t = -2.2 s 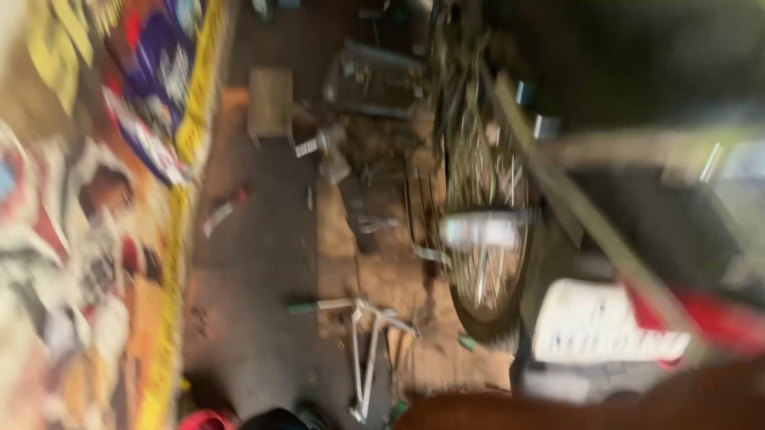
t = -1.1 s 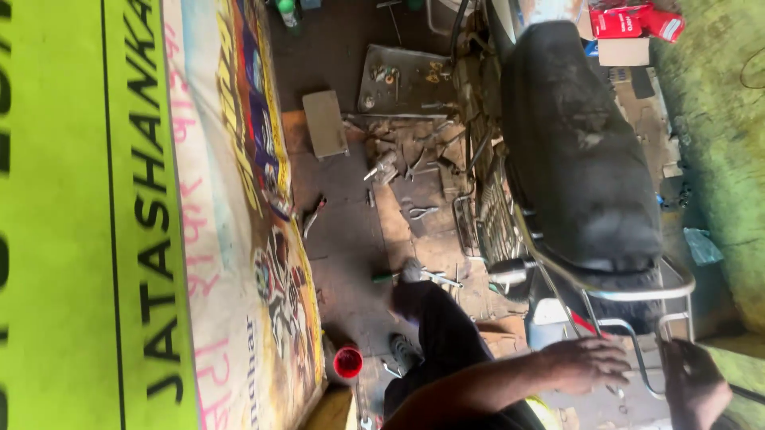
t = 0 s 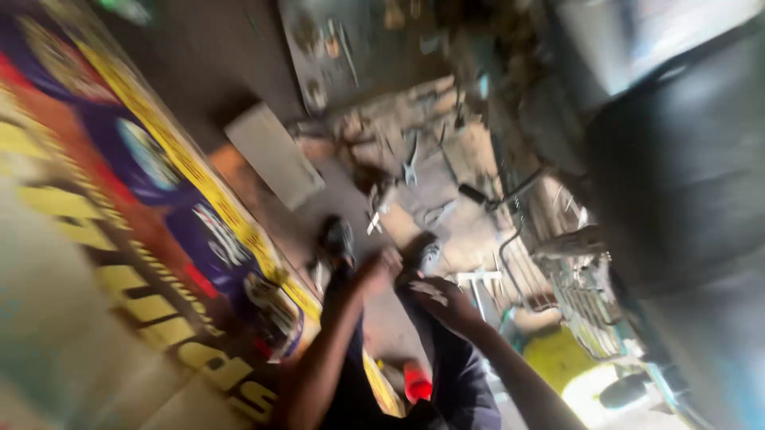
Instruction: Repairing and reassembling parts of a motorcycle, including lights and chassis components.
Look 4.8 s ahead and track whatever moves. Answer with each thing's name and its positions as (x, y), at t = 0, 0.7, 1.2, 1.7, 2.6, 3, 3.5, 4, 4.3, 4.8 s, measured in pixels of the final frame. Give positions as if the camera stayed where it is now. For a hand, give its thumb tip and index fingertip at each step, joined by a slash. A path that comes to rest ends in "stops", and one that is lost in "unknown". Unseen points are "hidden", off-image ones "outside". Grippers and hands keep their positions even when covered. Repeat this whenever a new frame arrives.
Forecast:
grey cordless impact wrench: (381, 197) (411, 236) (422, 222) (434, 206) (422, 238) (421, 252) (422, 283) (422, 320) (477, 354) (733, 331)
long steel socket: hidden (475, 180) hidden hidden (480, 233) (473, 254) (488, 272) (515, 363) outside hidden
short chrome socket: (373, 223) (396, 261) (425, 254) (459, 246) (445, 311) stops
left hand: (404, 267)/(402, 264) (397, 225)/(417, 225) unknown
right hand: (432, 302)/(425, 287) (413, 247)/(414, 245) (477, 191)/(475, 187) (473, 217)/(470, 211) (506, 234)/(500, 225) (518, 252)/(500, 251) (498, 262)/(492, 253) (486, 362)/(473, 322) outside/(555, 419) outside

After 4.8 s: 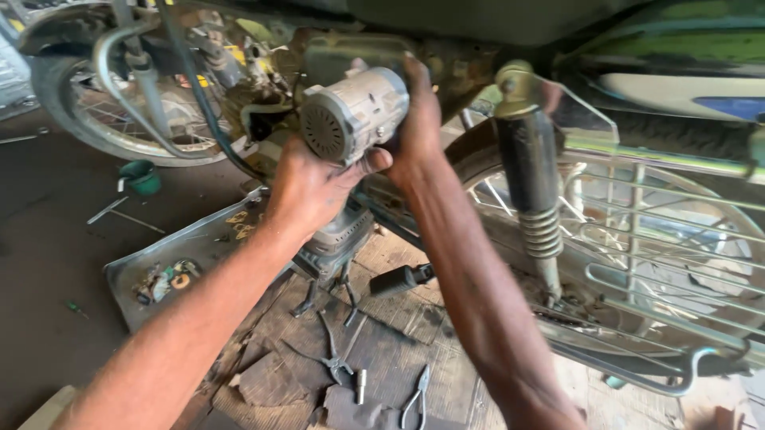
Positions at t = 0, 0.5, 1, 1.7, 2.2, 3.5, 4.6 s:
grey cordless impact wrench: (353, 117) (397, 130) (377, 131) (372, 117) (369, 126) (269, 145) (300, 181)
left hand: (388, 166)/(367, 139) (398, 171)/(379, 142) (389, 170)/(368, 147) (374, 156)/(365, 144) (384, 169)/(372, 136) (272, 97)/(262, 65) (248, 112)/(260, 110)
right hand: (415, 57)/(363, 65) (455, 64)/(419, 57) (435, 57)/(409, 59) (455, 60)/(418, 37) (449, 61)/(427, 41) (374, 125)/(359, 119) (334, 307)/(328, 302)

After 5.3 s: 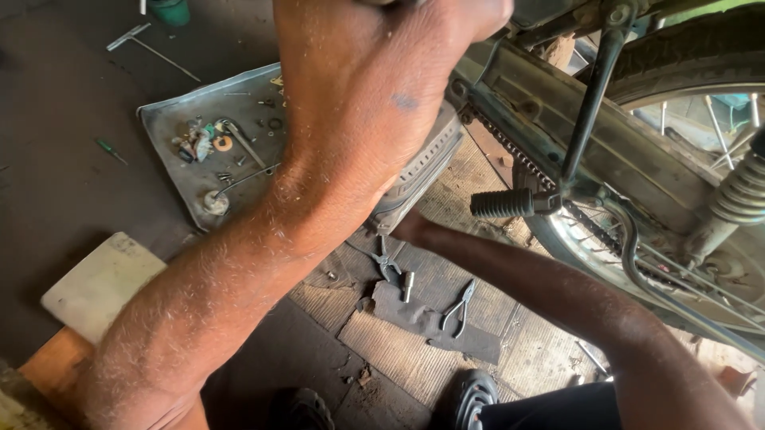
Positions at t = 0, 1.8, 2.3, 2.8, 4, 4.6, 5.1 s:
grey cordless impact wrench: (424, 161) hidden hidden hidden outside outside outside

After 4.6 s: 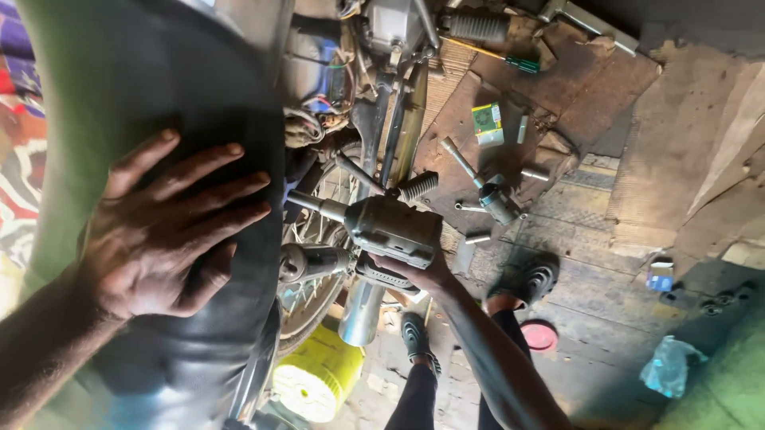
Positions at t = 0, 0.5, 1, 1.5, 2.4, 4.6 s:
grey cordless impact wrench: (394, 232) (394, 230) (387, 228) (398, 218) (386, 235) (448, 252)
long steel socket: (306, 201) (309, 194) (301, 195) (312, 192) (304, 197) (407, 235)
left hand: (229, 244)/(261, 205) (231, 254)/(261, 206) (228, 254)/(255, 206) (244, 258)/(268, 207) (234, 250)/(260, 207) unknown
right hand: (373, 260)/(376, 229) (367, 261)/(373, 223) (372, 262)/(374, 209) (376, 251)/(376, 212) (375, 251)/(363, 202) (458, 253)/(447, 235)

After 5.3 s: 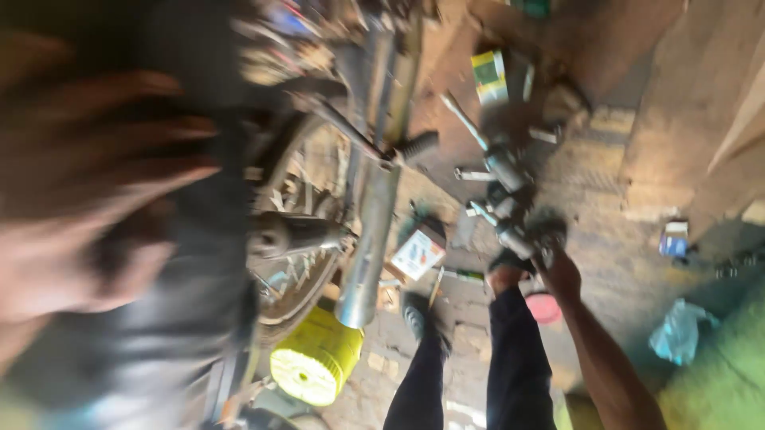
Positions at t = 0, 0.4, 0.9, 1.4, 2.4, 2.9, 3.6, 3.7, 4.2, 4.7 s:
grey cordless impact wrench: (516, 236) outside stops
black motorcycle seat: (167, 239) (167, 239) (255, 319) (281, 325) outside outside (12, 367) (62, 306) (196, 156) (198, 142)
long steel socket: (480, 211) (624, 210) stops
right hand: (534, 256)/(547, 234) (435, 308)/(441, 283) (275, 354)/(337, 300) (233, 417)/(302, 356) outside outside outside outside outside outside

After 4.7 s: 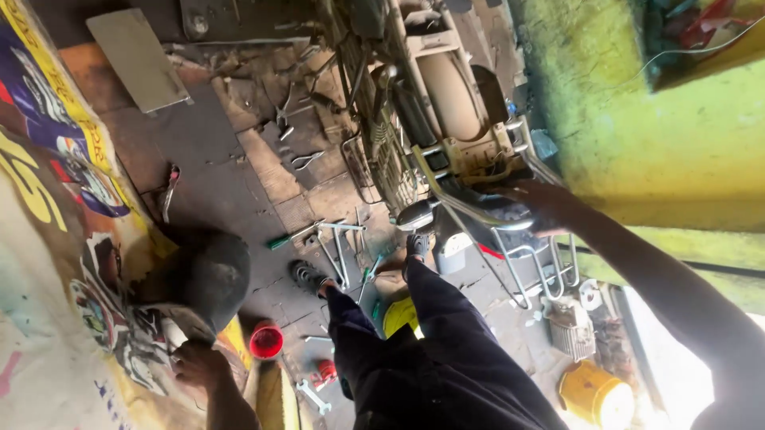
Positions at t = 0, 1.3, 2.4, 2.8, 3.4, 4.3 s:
black motorcycle seat: (201, 284) (180, 279) stops
left hand: (206, 342)/(188, 344) (431, 248)/(431, 239) (437, 198)/(440, 192) (464, 191)/(471, 181) (477, 206)/(484, 194) (469, 199)/(480, 195)
right hand: (534, 235)/(498, 189) (489, 250)/(486, 221) (510, 229)/(499, 208) (499, 230)/(494, 208) stops

